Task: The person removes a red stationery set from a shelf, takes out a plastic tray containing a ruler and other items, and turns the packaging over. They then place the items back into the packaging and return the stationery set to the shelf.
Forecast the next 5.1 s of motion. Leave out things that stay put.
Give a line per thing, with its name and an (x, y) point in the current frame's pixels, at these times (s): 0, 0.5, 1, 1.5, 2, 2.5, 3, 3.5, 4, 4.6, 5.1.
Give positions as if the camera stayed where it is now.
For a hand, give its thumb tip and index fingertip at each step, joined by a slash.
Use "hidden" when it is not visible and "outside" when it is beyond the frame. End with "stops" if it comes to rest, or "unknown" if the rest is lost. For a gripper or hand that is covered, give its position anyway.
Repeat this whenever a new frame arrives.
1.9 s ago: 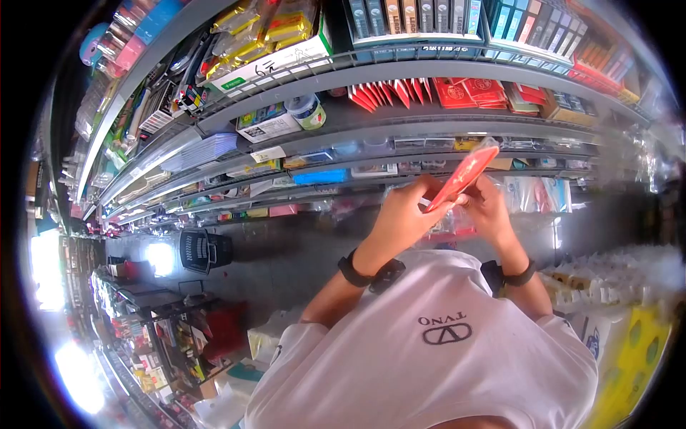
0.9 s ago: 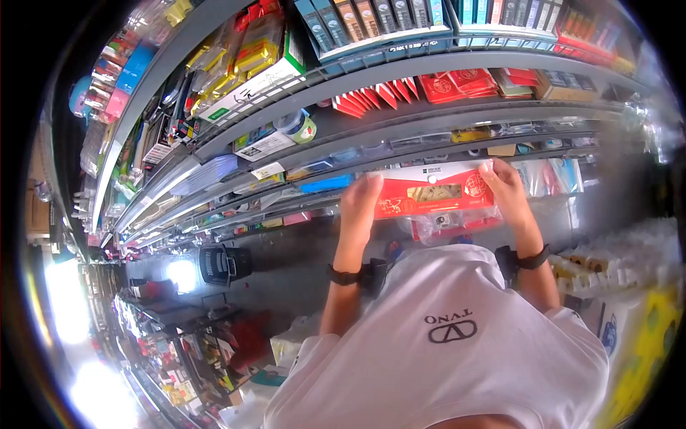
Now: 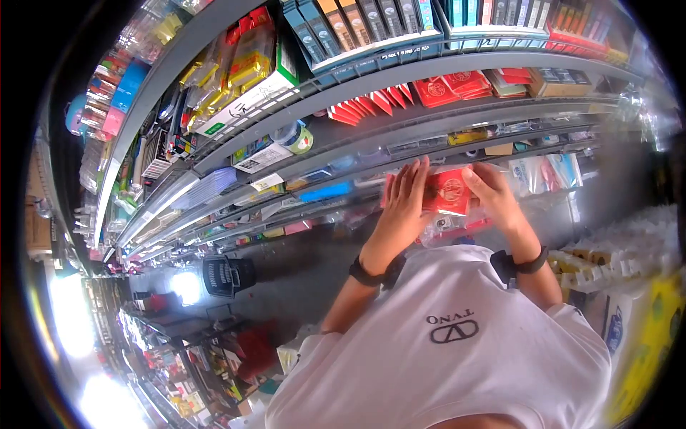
red and white stationery set pack: (437, 191) (393, 178) (418, 187) (426, 187) (493, 161) (509, 178) (474, 152) (445, 109) (418, 97) (411, 96) (410, 95)
left hand: (433, 207)/(426, 159) (401, 179)/(397, 148) (361, 180)/(368, 174) (370, 178)/(376, 183) (449, 195)/(447, 191) (498, 204)/(489, 199) (471, 176)/(463, 173) (436, 129)/(438, 115) (419, 150)/(426, 144) (406, 163)/(415, 157) (404, 168)/(411, 161)
right hand: (466, 170)/(461, 184) (452, 184)/(447, 179) (470, 169)/(466, 174) (481, 158)/(472, 173) (531, 153)/(524, 151) (541, 149)/(534, 154) (511, 220)/(502, 173) (472, 140)/(466, 113) (418, 100)/(416, 83) (415, 101)/(408, 82) (406, 115)/(412, 80)

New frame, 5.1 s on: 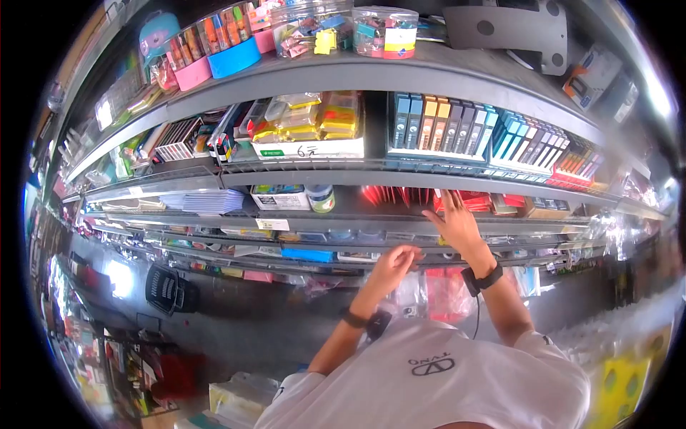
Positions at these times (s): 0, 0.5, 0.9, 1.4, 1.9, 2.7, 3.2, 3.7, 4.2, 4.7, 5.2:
left hand: (413, 254)/(419, 250) (413, 255)/(418, 251) (410, 255)/(416, 252) (411, 255)/(417, 252) (413, 256)/(418, 252) (430, 198)/(440, 185) (434, 205)/(432, 192) (436, 202)/(433, 192) (434, 202)/(431, 195) (434, 202)/(431, 194) (438, 204)/(434, 190)
right hand: (429, 212)/(443, 186) (434, 202)/(439, 185) (452, 196)/(458, 185) (452, 196)/(454, 192) (435, 196)/(439, 185) (447, 209)/(445, 199) (493, 204)/(496, 203) (470, 192)/(487, 191) (468, 186)/(472, 185) (467, 187)/(470, 180) (485, 189)/(493, 181)

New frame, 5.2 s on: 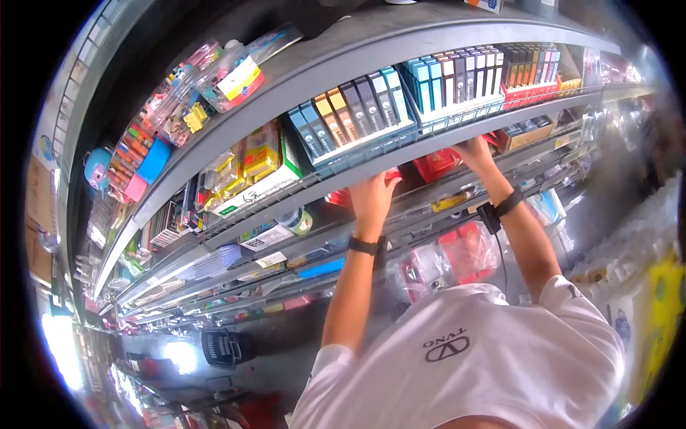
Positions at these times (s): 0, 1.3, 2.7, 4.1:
red stationery set pack with yellow lining: hidden hidden (462, 178) (436, 196)
left hand: (402, 180)/(390, 169) (400, 179)/(391, 168) (467, 196)/(460, 187) (436, 219)/(427, 200)
right hand: (447, 142)/(453, 130) (396, 135)/(396, 130) (485, 195)/(482, 187) (473, 190)/(467, 197)

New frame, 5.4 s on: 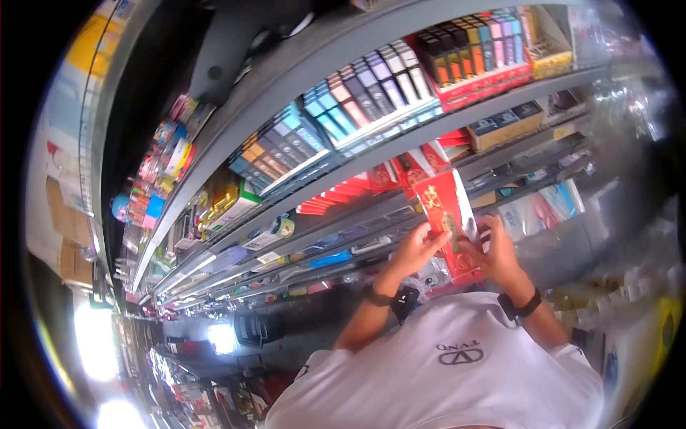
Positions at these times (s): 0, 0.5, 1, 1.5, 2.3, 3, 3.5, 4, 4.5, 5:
red stationery set pack with yellow lining: (450, 223) (459, 225) (421, 243) (364, 260) (353, 258) (383, 251) (379, 260) (358, 262) (348, 257) (365, 261)
clear plastic ruler and geometry pieces: hidden hidden hidden hidden hidden hidden hidden (389, 255) (376, 259) (374, 259)
left hand: (445, 235)/(445, 230) (461, 244)/(458, 231) (428, 267)/(406, 218) (370, 281)/(365, 241) (355, 277)/(353, 243) (375, 272)/(361, 240) (367, 274)/(367, 255) (345, 269)/(343, 255) (349, 269)/(350, 257) (366, 272)/(364, 266)
right hand: (466, 241)/(476, 223) (491, 229)/(490, 222) (435, 270)/(433, 246) (380, 283)/(378, 274) (367, 284)/(371, 268) (385, 276)/(377, 257) (378, 277)/(374, 266) (391, 263)/(392, 256) (378, 268)/(384, 260) (374, 263)/(377, 256)

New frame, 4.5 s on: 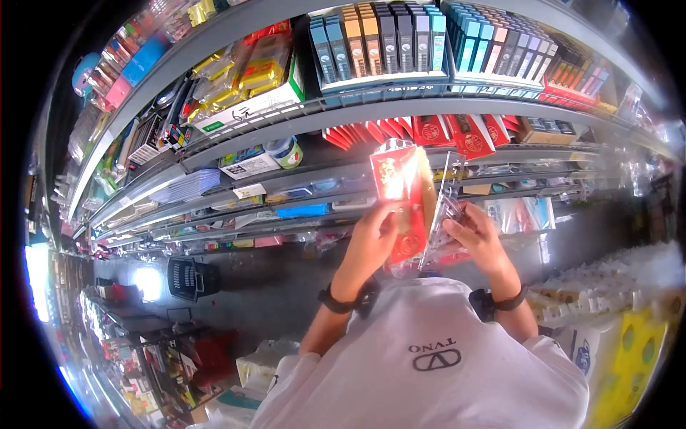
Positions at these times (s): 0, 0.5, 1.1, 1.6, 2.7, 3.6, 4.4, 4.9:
red stationery set pack with yellow lining: (403, 204) (424, 213) (417, 212) (414, 212) (400, 206) (393, 201) (429, 210) (378, 210)
clear plastic ruler and geometry pieces: (442, 212) (439, 212) (434, 210) (432, 210) (461, 193) (485, 204) (463, 204) (475, 206)
left hand: (402, 219)/(405, 205) (426, 226)/(418, 219) (417, 221)/(410, 215) (414, 221)/(408, 216) (398, 210)/(398, 206) (373, 207)/(387, 202) (432, 218)/(430, 216) (372, 206)/(375, 205)
right hand: (447, 223)/(447, 216) (447, 216)/(441, 210) (445, 214)/(434, 212) (437, 217)/(433, 209) (452, 210)/(453, 208) (476, 205)/(482, 201) (446, 217)/(459, 213) (479, 205)/(472, 201)

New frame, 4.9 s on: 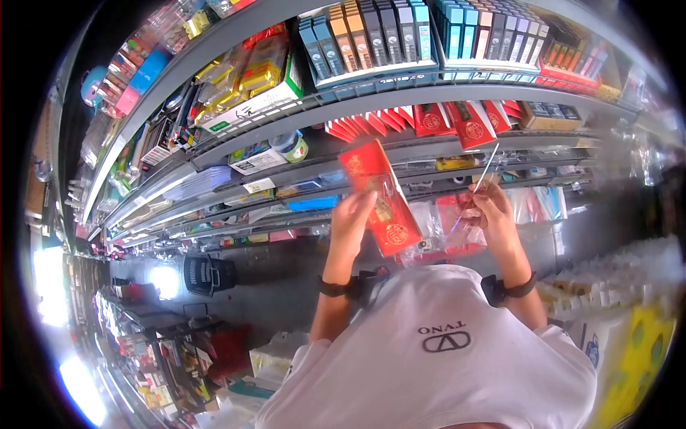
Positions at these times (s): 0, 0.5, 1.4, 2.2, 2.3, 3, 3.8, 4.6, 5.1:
red stationery set pack with yellow lining: (379, 198) (397, 198) (399, 203) (420, 205) (421, 199) (423, 200) (375, 202) (381, 197) (399, 208)
clear plastic ruler and geometry pieces: (474, 193) (434, 209) (433, 220) (433, 209) (435, 203) (442, 193) (521, 216) (454, 218) (442, 216)
left hand: (373, 195)/(377, 194) (394, 198)/(395, 197) (399, 201)/(399, 202) (415, 213)/(413, 204) (423, 219)/(418, 197) (426, 223)/(425, 195) (373, 210)/(367, 194) (411, 221)/(357, 178) (415, 216)/(375, 178)
right hand: (478, 191)/(471, 188) (443, 221)/(439, 206) (443, 234)/(438, 221) (432, 212)/(432, 199) (439, 198)/(436, 192) (442, 189)/(439, 186) (523, 194)/(524, 197) (463, 219)/(456, 206) (447, 215)/(445, 209)

